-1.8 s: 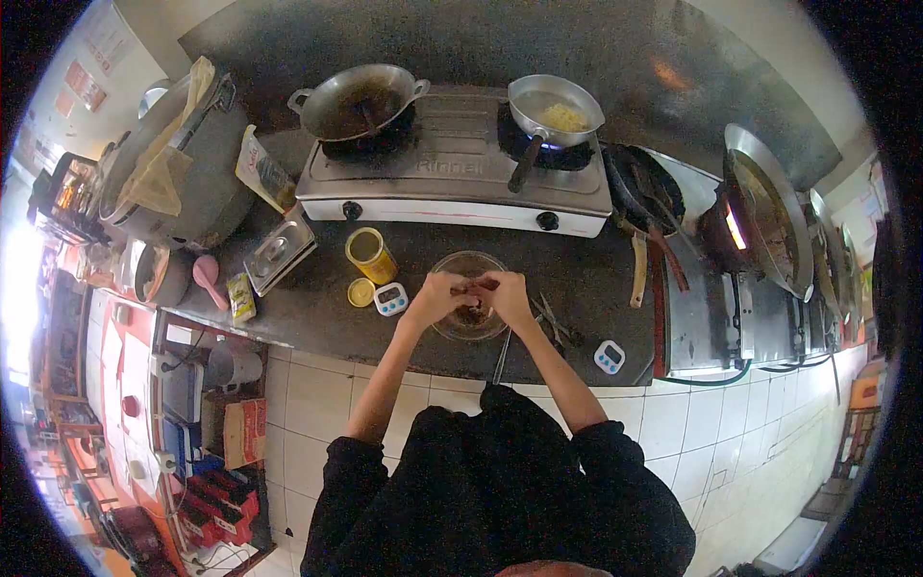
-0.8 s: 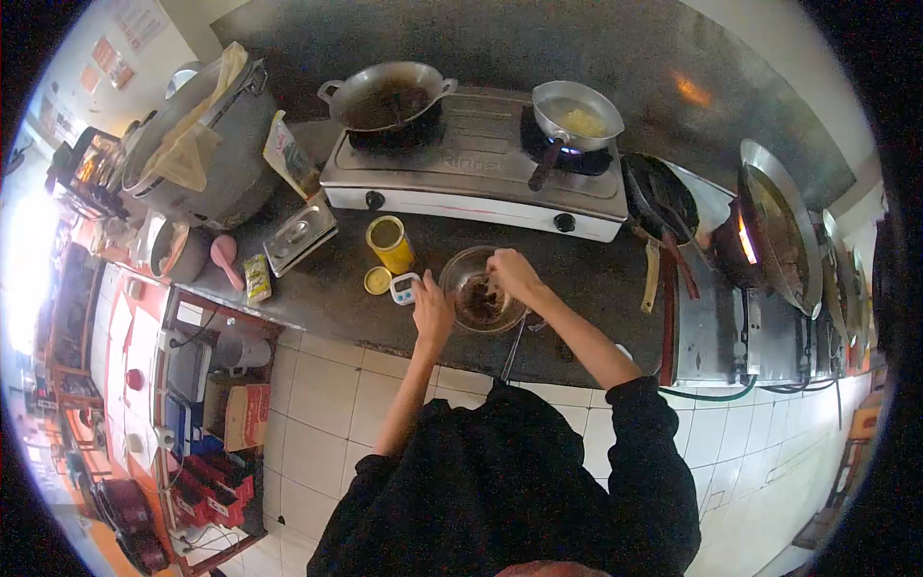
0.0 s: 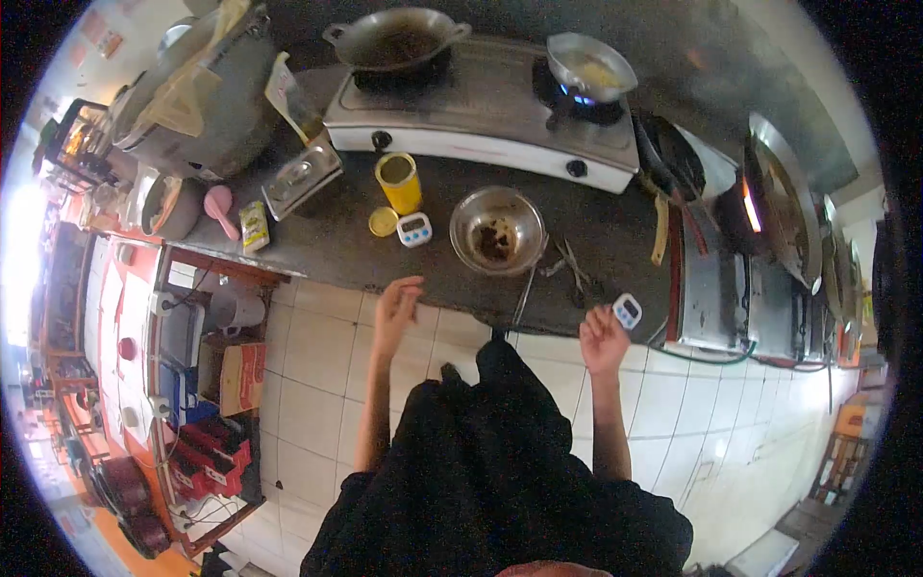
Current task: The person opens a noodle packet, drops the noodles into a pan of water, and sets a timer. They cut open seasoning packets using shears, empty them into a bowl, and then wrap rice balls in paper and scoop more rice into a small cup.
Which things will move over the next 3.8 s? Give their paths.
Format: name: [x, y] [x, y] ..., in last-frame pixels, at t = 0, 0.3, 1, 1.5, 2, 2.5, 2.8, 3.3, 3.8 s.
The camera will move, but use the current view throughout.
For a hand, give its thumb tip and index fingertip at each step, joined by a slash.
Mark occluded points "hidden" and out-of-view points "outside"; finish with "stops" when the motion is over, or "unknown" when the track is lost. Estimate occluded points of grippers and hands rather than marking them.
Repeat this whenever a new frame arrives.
small seasoning packet: [597, 313] [525, 369] hidden hidden hidden hidden hidden hidden hidden
small red cup: [127, 348] [127, 348] [127, 348] [127, 348] [127, 348] [127, 348] [127, 348] [127, 354] [123, 299]
left hand: [413, 290]/[416, 281] [394, 346]/[400, 341] [378, 527]/[435, 478] [410, 406]/[423, 377] [294, 380]/[302, 373] [185, 385]/[188, 384] [144, 371]/[137, 365] [142, 372]/[136, 369] [141, 376]/[137, 373]
right hand: [605, 314]/[605, 313] [525, 367]/[525, 364] [518, 339]/[518, 343] [445, 342]/[447, 343] [359, 362]/[364, 362] [175, 348]/[183, 350] [123, 352]/[118, 350] [129, 352]/[122, 359] [124, 306]/[117, 300]

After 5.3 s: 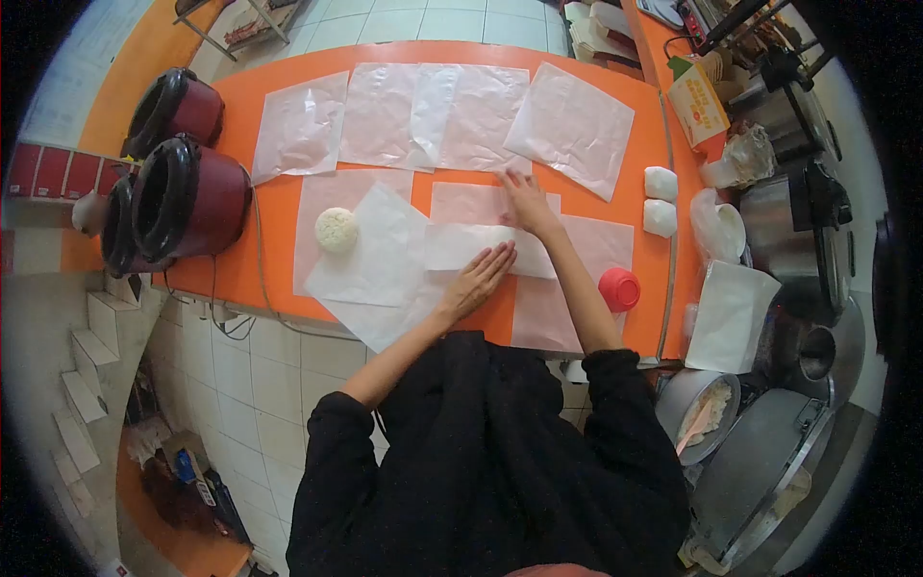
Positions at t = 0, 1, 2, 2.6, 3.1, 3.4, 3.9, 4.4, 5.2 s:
white wrapping paper sheet: [483, 238] [486, 242] [495, 263] [491, 283] [490, 277] [491, 278] [491, 311] [508, 275] [638, 274]
left hand: [495, 276]/[512, 251] [451, 215]/[451, 203] [478, 262]/[480, 250] [467, 301]/[466, 292] [465, 285]/[462, 278] [472, 272]/[478, 256] [473, 317]/[477, 305] [476, 259]/[494, 259] [646, 273]/[640, 259]
right hand: [506, 214]/[505, 180] [514, 232]/[513, 227] [516, 255]/[506, 237] [522, 296]/[517, 284] [522, 282]/[520, 277] [514, 273]/[509, 256] [512, 301]/[498, 288] [535, 288]/[534, 278] [639, 280]/[647, 277]

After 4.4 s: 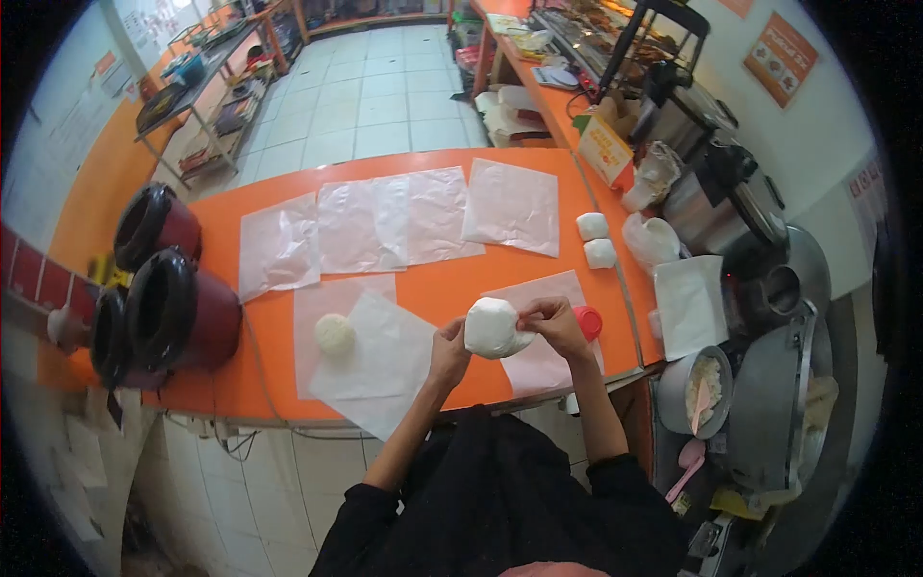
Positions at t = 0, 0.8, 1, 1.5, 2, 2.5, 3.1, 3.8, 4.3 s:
white wrapping paper sheet: [495, 327] [594, 291] [620, 289] [607, 278] stops
white wrapping paper sheet: [336, 317] [336, 317] [336, 317] [336, 317] [336, 317] [336, 317] [353, 336] [357, 319] [354, 318]
white wrapping paper sheet: [378, 362] [378, 362] [378, 362] [378, 362] [389, 368] [380, 395] stops
left hand: [468, 319]/[481, 318] [598, 281]/[592, 278] [616, 282]/[610, 274] [592, 291]/[596, 267] [457, 375]/[464, 362] [369, 409]/[360, 393] [337, 408]/[336, 400] [312, 334]/[307, 341] [338, 354]/[331, 332]
right hand: [520, 325]/[517, 318] [596, 291]/[602, 290] [633, 282]/[625, 280] [607, 275]/[633, 266] [578, 278]/[597, 257] [385, 390]/[382, 382] [400, 386]/[395, 383] [386, 313]/[399, 320] [368, 309]/[366, 293]

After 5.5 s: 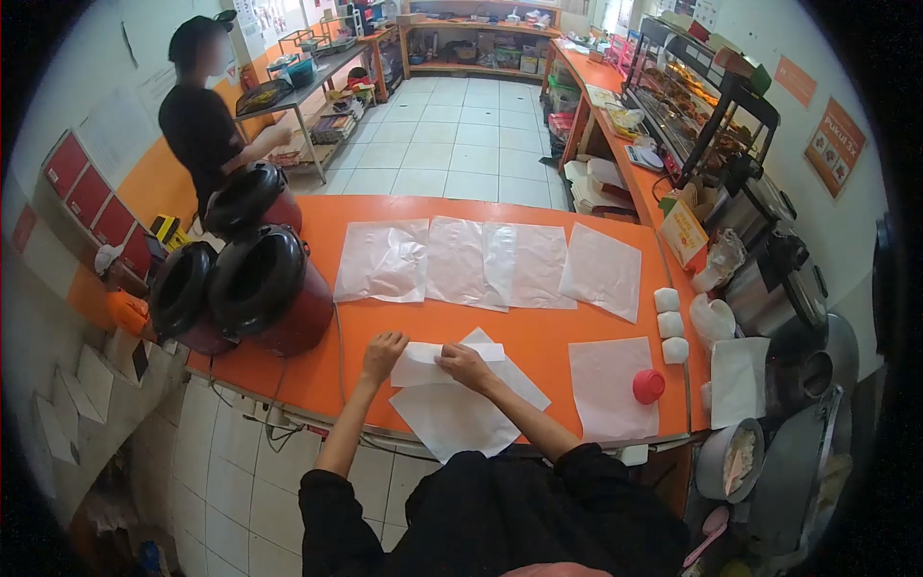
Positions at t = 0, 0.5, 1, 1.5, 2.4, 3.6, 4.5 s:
white wrapping paper sheet: [430, 362] [429, 370] [443, 366] [439, 373] [438, 377] [466, 372] [593, 346]
left hand: [399, 347]/[402, 343] [393, 354]/[394, 344] [432, 363]/[434, 353] [418, 372]/[414, 369] [416, 381]/[418, 371] [462, 369]/[464, 357] [587, 329]/[597, 337]
right hand: [441, 364]/[441, 361] [445, 377]/[441, 370] [454, 361]/[444, 344] [461, 374]/[462, 368] [461, 379]/[462, 373] [481, 362]/[476, 362] [622, 351]/[633, 333]

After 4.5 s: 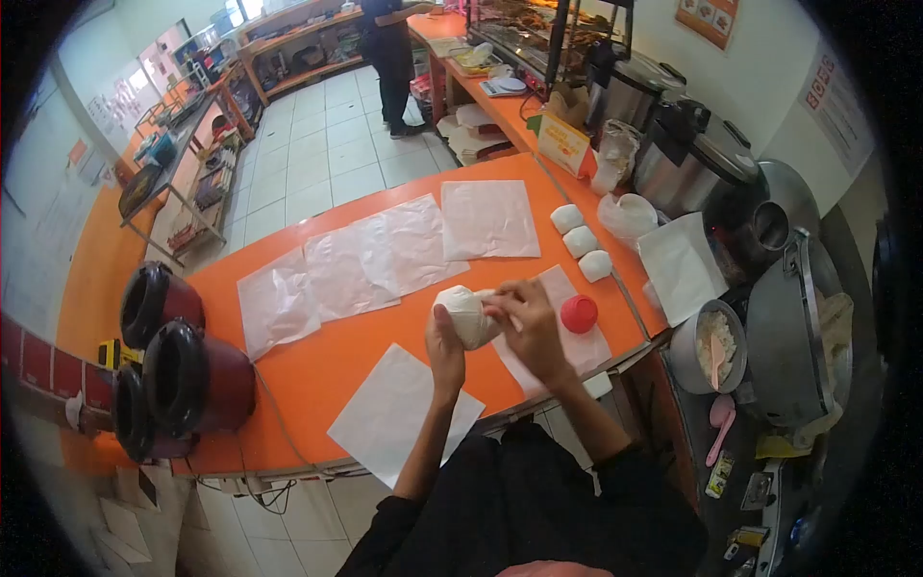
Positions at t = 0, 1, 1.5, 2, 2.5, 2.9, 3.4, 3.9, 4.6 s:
small red cup: [578, 313] [578, 313] [578, 313] [568, 307] [605, 350] [679, 320] [707, 290] [724, 301] [724, 293]
white wrapping paper sheet: [464, 317] [611, 289] stops
white wrapping paper sheet: [397, 417] [397, 417] [397, 417] [398, 371] [439, 352] stops
peach plastic rice paddle: [717, 355] [717, 355] [717, 355] [717, 355] [717, 355] [724, 352] [720, 355] [723, 334] [718, 358]
left hand: [436, 309]/[465, 306] [546, 354]/[542, 329] [505, 358]/[491, 329] [454, 361]/[443, 335] [616, 368]/[601, 322] [687, 333]/[675, 299] [717, 289]/[704, 268] [735, 303]/[725, 280] [732, 288]/[726, 272]
right hand: [489, 315]/[493, 291] [624, 282]/[634, 286] [588, 294]/[608, 276] [560, 323]/[570, 290] [628, 355]/[621, 335] [705, 365]/[716, 360] [723, 375]/[728, 361] [733, 348]/[731, 348] [731, 367]/[729, 374]

